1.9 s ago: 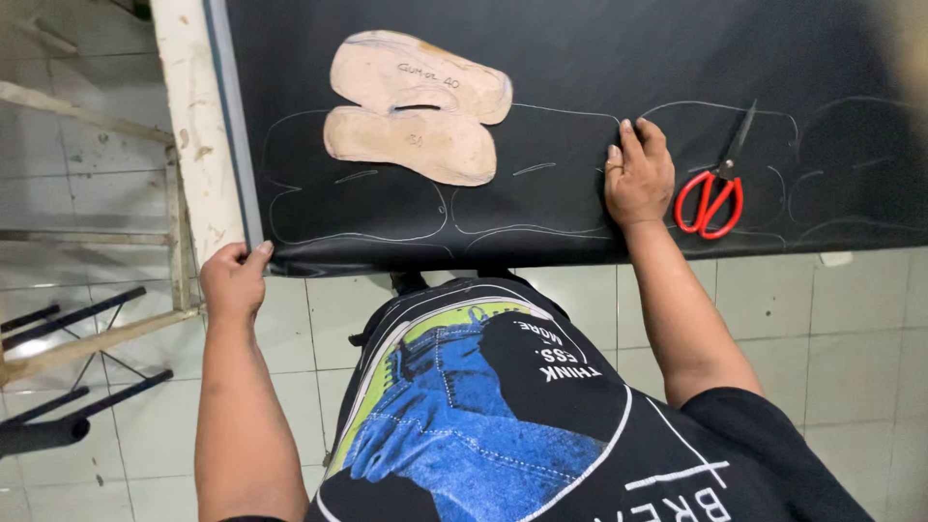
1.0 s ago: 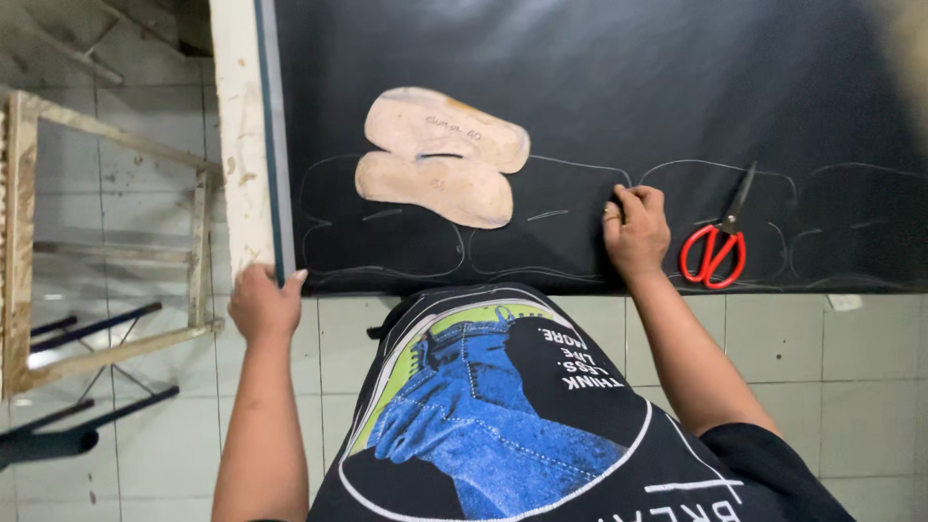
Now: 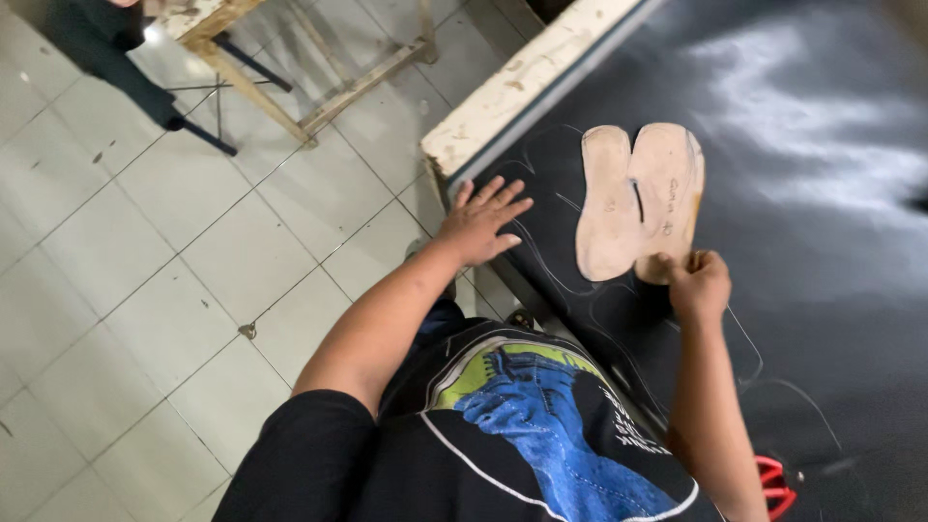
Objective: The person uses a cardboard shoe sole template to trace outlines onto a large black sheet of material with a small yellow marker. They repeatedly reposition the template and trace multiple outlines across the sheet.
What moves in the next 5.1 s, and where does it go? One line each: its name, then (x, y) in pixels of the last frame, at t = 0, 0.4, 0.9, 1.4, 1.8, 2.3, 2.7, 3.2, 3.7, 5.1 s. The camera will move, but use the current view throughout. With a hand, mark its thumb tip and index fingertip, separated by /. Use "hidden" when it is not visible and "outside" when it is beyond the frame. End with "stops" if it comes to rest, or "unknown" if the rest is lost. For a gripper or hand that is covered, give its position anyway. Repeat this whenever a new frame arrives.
tan cardboard shoe template: (639, 202) (521, 154) (302, 111) (174, 26) outside (201, 1) outside outside outside outside
small thin yellow marker: hidden hidden (429, 126) outside outside hidden hidden hidden hidden hidden
left hand: (515, 242)/(528, 200) (473, 185)/(461, 146) (298, 150)/(301, 136) (164, 40)/(163, 43) outside (241, 5)/outside (243, 4)/outside outside outside outside
right hand: (661, 255)/(686, 265) (565, 204)/(570, 199) (404, 136)/(410, 133) outside outside outside outside outside outside outside

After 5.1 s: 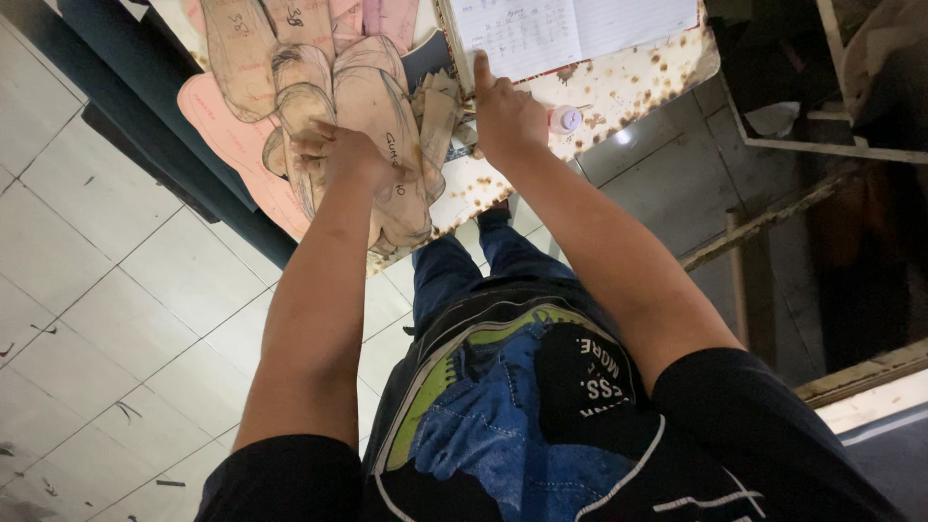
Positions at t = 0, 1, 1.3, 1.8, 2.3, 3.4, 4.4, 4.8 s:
tan cardboard shoe template: (351, 151) (349, 151) (350, 150) (353, 153) (356, 154) (358, 156) (376, 144) (380, 148)
left hand: (423, 175)/(309, 125) (418, 174)/(304, 126) (420, 172)/(306, 126) (423, 172)/(307, 125) (427, 171)/(310, 126) (426, 173)/(314, 125) (417, 156)/(336, 109) (330, 164)/(336, 154)
right hand: (496, 129)/(488, 50) (477, 152)/(523, 35) (478, 149)/(527, 33) (478, 152)/(526, 38) (480, 152)/(529, 37) (484, 153)/(529, 42) (469, 191)/(481, 160) (440, 214)/(452, 210)

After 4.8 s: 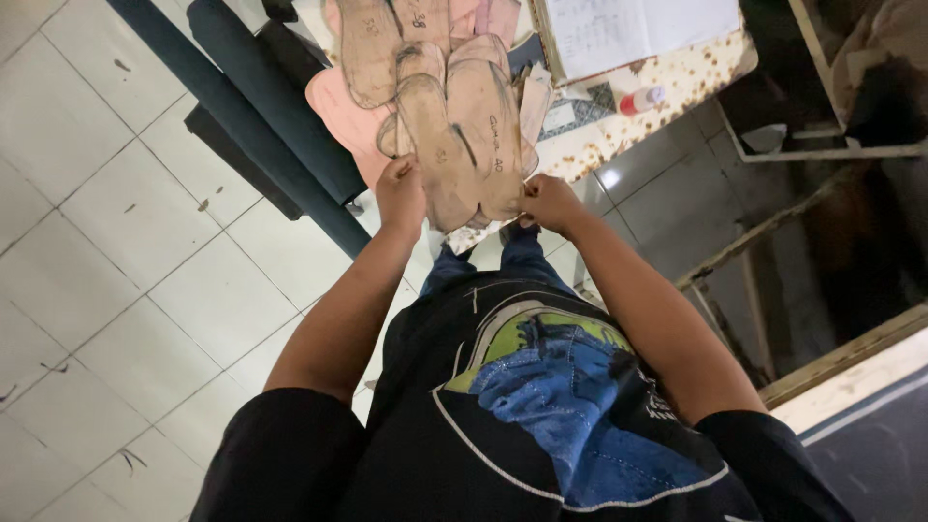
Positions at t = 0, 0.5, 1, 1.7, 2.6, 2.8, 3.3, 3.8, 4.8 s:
tan cardboard shoe template: (460, 144) (495, 156) (646, 319) (902, 510) outside outside stops
small thin yellow marker: hidden hidden hidden hidden (927, 479) (923, 481) (907, 488) stops
left hand: (416, 157)/(418, 150) (452, 178)/(462, 169) (584, 262)/(588, 253) (802, 424)/(813, 408) (845, 395)/(869, 383) (850, 395)/(879, 377) (846, 390)/(867, 375) stops
right hand: (511, 202)/(519, 200) (550, 216)/(553, 207) (686, 371)/(675, 356) outside/(829, 517) (904, 463)/(919, 466) (900, 465)/(911, 468) (894, 471)/(905, 468) stops

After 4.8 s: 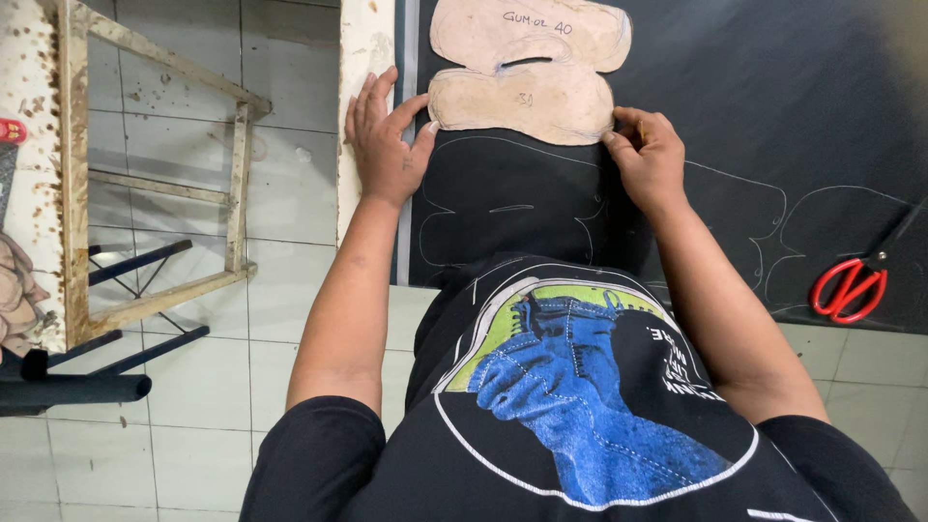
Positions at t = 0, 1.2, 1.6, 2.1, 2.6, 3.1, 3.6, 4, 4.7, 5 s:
small thin yellow marker: (638, 130) (638, 130) (608, 61) (523, 121) (470, 115) (465, 52) (458, 2) outside (644, 59) (624, 66)
left hand: (435, 128)/(429, 101) (433, 125)/(421, 95) (551, 161)/(555, 129) (580, 192)/(574, 145) (584, 193)/(572, 153) (583, 188)/(583, 135) (582, 191)/(588, 136) (578, 192)/(584, 142) (567, 188)/(585, 138) (567, 184)/(585, 135)
right hand: (607, 135)/(620, 113) (606, 137)/(617, 119) (602, 65)/(593, 64) (515, 114)/(524, 114) (468, 114)/(472, 110) (465, 59)/(468, 55) (446, 17)/(451, 14) outside (638, 59)/(643, 58) (621, 66)/(624, 66)

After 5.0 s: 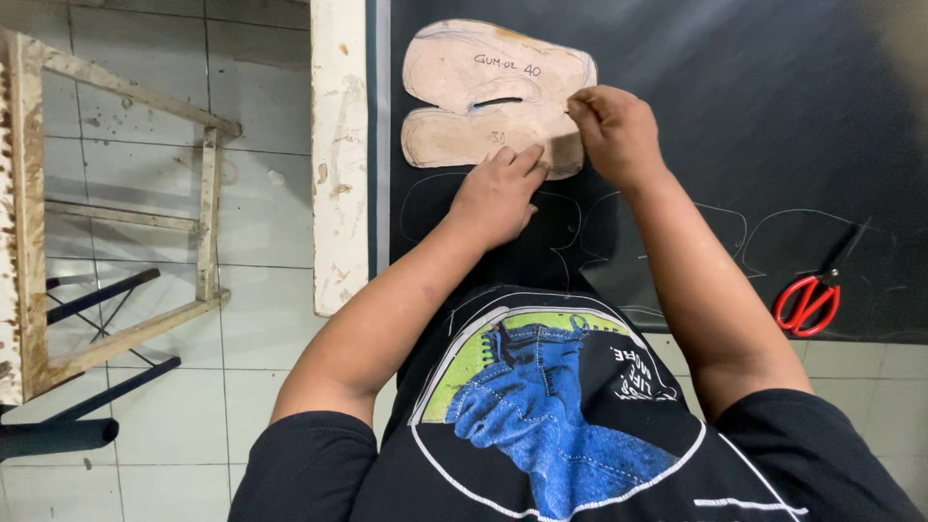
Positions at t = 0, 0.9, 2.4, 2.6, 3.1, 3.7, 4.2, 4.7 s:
tan cardboard shoe template: (497, 101) (497, 101) (497, 101) (497, 101) (564, 96) (696, 116) (664, 109) (666, 112)
small thin yellow marker: (576, 104) (498, 162) (558, 82) (620, 106) (646, 158) (786, 166) (749, 155) (750, 161)
left hand: (531, 211)/(545, 166) (528, 99)/(540, 140) (527, 185)/(538, 155) (526, 181)/(533, 154) (519, 175)/(518, 118) (509, 134)/(507, 97) (573, 163)/(570, 133) (569, 166)/(573, 137)
right hand: (572, 105)/(575, 104) (502, 172)/(498, 162) (543, 85)/(539, 90) (606, 114)/(603, 121) (624, 165)/(634, 160) (758, 174)/(768, 157) (726, 163)/(733, 154) (724, 174)/(736, 157)

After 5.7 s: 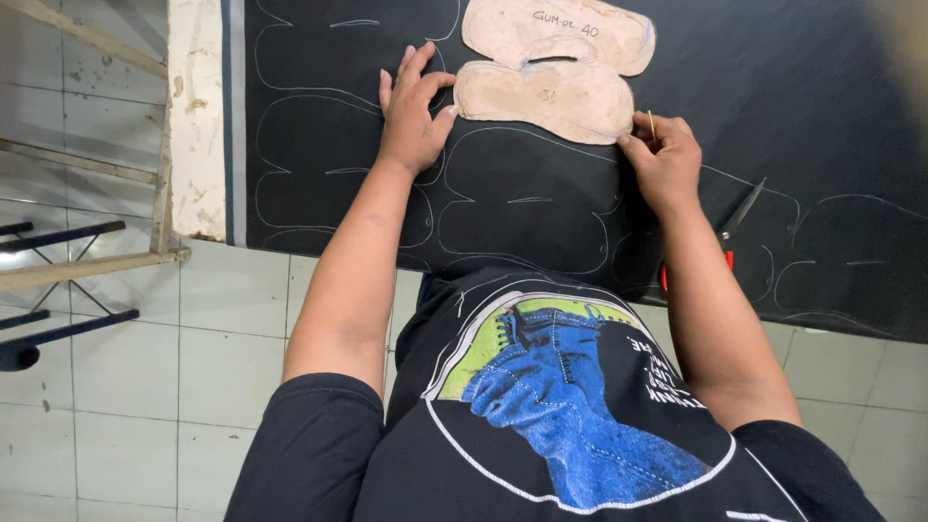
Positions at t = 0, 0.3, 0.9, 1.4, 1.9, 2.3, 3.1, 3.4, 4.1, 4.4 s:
small thin yellow marker: (651, 126) (651, 129) (652, 133) (649, 132) (648, 133) (640, 134) (543, 114) (533, 113) (480, 65) (523, 57)
left hand: (453, 110)/(456, 85) (453, 111)/(457, 86) (454, 112)/(459, 87) (454, 113)/(457, 88) (453, 115)/(456, 91) (454, 114)/(462, 92) (578, 182)/(579, 152) (584, 181)/(586, 154) (593, 174)/(607, 155) (590, 157)/(596, 129)
right hand: (623, 138)/(637, 118) (624, 140)/(639, 121) (624, 143)/(638, 124) (623, 143)/(636, 124) (622, 144)/(635, 125) (622, 143)/(634, 123) (540, 103)/(543, 106) (530, 114)/(531, 113) (478, 71)/(483, 72) (514, 51)/(519, 50)

